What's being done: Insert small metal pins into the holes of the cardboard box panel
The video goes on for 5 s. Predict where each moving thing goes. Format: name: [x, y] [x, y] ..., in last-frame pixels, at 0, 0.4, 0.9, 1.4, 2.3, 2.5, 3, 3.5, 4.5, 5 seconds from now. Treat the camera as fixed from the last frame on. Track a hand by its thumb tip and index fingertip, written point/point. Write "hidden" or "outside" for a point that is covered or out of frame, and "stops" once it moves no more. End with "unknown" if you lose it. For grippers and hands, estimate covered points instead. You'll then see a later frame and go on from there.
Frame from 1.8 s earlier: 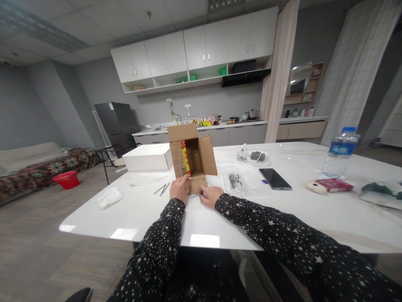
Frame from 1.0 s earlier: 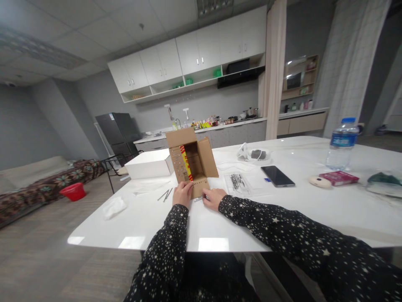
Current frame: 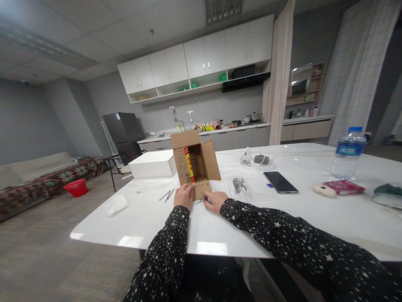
left hand: [193, 189]/[194, 186] [193, 190]/[195, 187] [193, 192]/[195, 189] [192, 192]/[194, 189] [201, 202]/[201, 201] [201, 202]/[201, 202] [199, 202]/[199, 200] [198, 204]/[198, 201] [199, 204]/[198, 204] [201, 202]/[199, 203]

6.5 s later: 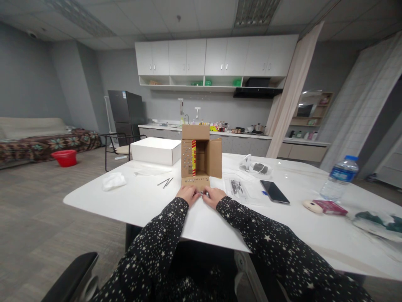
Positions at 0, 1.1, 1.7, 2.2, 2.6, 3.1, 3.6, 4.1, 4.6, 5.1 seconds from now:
small metal pin: hidden hidden hidden hidden [198, 192] [199, 190] [197, 185] [195, 182] stops
left hand: [200, 194]/[197, 195] [197, 196]/[195, 196] [198, 195]/[195, 195] [198, 194]/[196, 194] [195, 191]/[196, 191] [199, 190]/[200, 189] [198, 188]/[199, 187] [196, 186]/[197, 184] stops

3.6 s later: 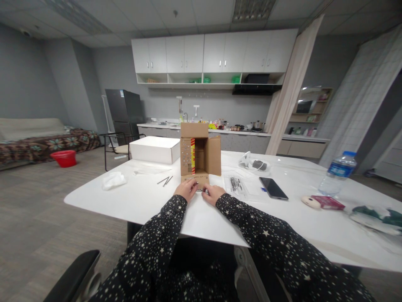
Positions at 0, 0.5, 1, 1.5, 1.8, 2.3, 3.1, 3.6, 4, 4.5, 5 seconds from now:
small metal pin: [196, 183] [194, 180] [194, 180] [194, 178] [193, 178] [192, 177] [195, 176] [200, 174] [196, 174] stops
left hand: [197, 185]/[198, 184] [195, 183]/[196, 182] [194, 184]/[196, 182] [193, 183]/[195, 180] [192, 182]/[195, 179] [191, 181]/[193, 180] [195, 181]/[197, 179] [200, 179]/[201, 178] [197, 177]/[198, 176] stops

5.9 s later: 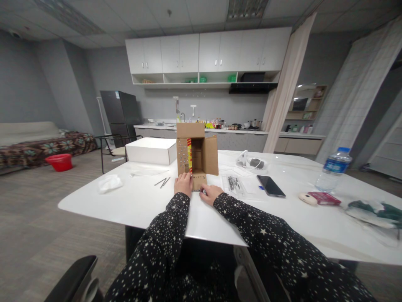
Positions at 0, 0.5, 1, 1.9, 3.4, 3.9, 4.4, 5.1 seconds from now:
left hand: [191, 179]/[192, 177] [192, 178]/[193, 175] [193, 176]/[193, 173] [192, 179]/[193, 176] [191, 177]/[191, 176] [192, 179]/[192, 178] [194, 185]/[196, 184] [196, 190]/[197, 189]

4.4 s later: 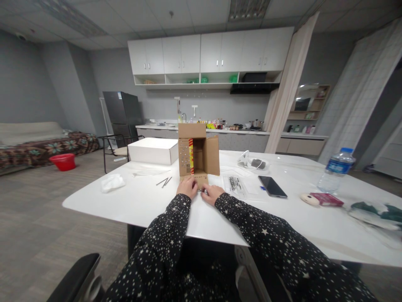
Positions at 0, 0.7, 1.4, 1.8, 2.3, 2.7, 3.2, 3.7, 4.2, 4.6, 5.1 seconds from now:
left hand: [196, 184]/[197, 184] [197, 190]/[199, 189] [199, 192]/[199, 192] [198, 191]/[197, 190] [197, 190]/[197, 189] [197, 186]/[197, 185] [195, 182]/[197, 181] [197, 186]/[199, 183] [198, 187]/[199, 187] [197, 186]/[197, 187] [197, 184]/[197, 184]

